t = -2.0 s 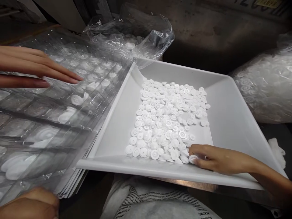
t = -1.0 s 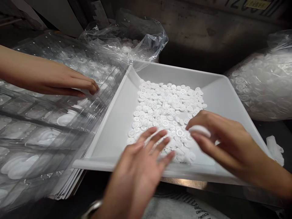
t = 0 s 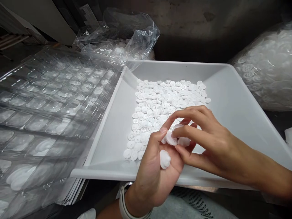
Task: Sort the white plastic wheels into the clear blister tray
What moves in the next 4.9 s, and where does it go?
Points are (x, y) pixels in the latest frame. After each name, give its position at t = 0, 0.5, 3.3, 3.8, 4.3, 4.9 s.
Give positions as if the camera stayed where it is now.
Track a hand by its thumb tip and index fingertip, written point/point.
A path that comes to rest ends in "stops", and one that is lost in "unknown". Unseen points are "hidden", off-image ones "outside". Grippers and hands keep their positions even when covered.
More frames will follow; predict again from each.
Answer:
white plastic wheel: hidden (163, 136) (173, 126) (174, 126) (170, 127) (169, 126)
white plastic wheel: hidden (172, 151) (165, 137) (166, 137) (162, 138) (161, 138)
white plastic wheel: hidden (181, 140) (179, 141) (186, 130) (185, 128) (182, 130)
white plastic wheel: (165, 159) (161, 160) (160, 162) (161, 162) (156, 164) (156, 163)
left hand: (166, 122)/(178, 109) (160, 125)/(171, 112) (164, 135)/(174, 116) (163, 132)/(174, 115) (167, 133)/(166, 121) (162, 133)/(166, 119)
right hand: (176, 143)/(174, 138) (182, 152)/(178, 150) (201, 140)/(200, 124) (196, 134)/(186, 132) (198, 134)/(192, 135) (199, 160)/(208, 177)

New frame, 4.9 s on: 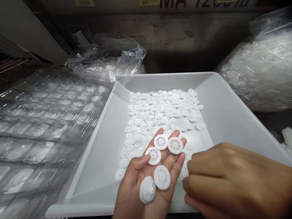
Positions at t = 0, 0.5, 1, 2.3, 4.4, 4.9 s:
white plastic wheel: (162, 177) (161, 176) (170, 170) hidden (168, 168) (171, 170)
white plastic wheel: (147, 189) (148, 190) (147, 188) (169, 169) hidden hidden
left hand: (152, 152)/(159, 133) (156, 154)/(162, 134) (152, 149)/(158, 129) (154, 143)/(165, 130) (151, 146)/(157, 128) (154, 145)/(161, 129)
right hand: (194, 183)/(205, 205) (177, 185)/(170, 194) (182, 157)/(177, 148) (179, 170)/(184, 183) unknown

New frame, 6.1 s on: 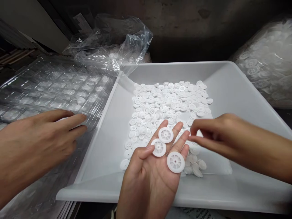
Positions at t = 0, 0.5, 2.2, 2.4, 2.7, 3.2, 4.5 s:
white plastic wheel: (211, 136) (208, 153) hidden hidden hidden hidden hidden
white plastic wheel: (176, 162) (195, 158) hidden hidden hidden hidden hidden
white plastic wheel: hidden hidden hidden hidden hidden (183, 138) (180, 132)
right hand: (188, 143)/(199, 149) (185, 159)/(196, 158) unknown

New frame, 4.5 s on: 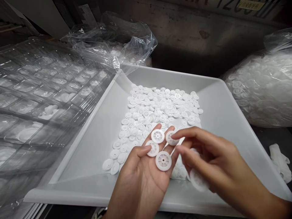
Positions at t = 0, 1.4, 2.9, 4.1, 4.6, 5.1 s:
white plastic wheel: (158, 136) (154, 135) (167, 137) (161, 137) (171, 139) (159, 135)
white plastic wheel: (172, 137) (169, 137) (182, 144) (175, 140) (184, 144) (171, 138)
white plastic wheel: (163, 161) (160, 160) (155, 182) (155, 179) (161, 181) (156, 168)
white plastic wheel: (199, 179) (185, 132) (152, 163) (150, 161) (161, 160) hidden
left hand: (157, 140)/(162, 123) (152, 141)/(156, 124) (155, 144)/(168, 132) (152, 139)/(164, 127) (162, 141)/(176, 130) (151, 140)/(160, 126)
right hand: (174, 153)/(170, 145) (186, 131)/(176, 123) (152, 191)/(137, 158) unknown

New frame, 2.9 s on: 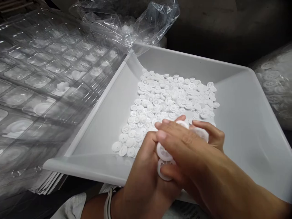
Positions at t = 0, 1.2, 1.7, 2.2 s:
white plastic wheel: (182, 125) (175, 125) (185, 129) (172, 123)
white plastic wheel: (199, 134) (190, 130) (201, 135) (186, 127)
white plastic wheel: (166, 170) (165, 167) (172, 169) (166, 156)
white plastic wheel: (164, 151) (161, 148) (176, 149) hidden
left hand: (168, 131)/(183, 120) (165, 126)/(177, 115) (175, 130)/(192, 120) (163, 126)/(172, 114)

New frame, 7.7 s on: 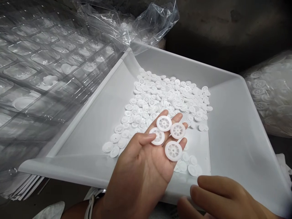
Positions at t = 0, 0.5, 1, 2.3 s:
white plastic wheel: (178, 130) (179, 132) (178, 133) (171, 130)
white plastic wheel: (173, 151) (174, 152) (230, 125) (176, 152)
left hand: (158, 127)/(169, 110) (161, 129)/(173, 114) (161, 130)/(166, 114) (157, 126)/(169, 116)

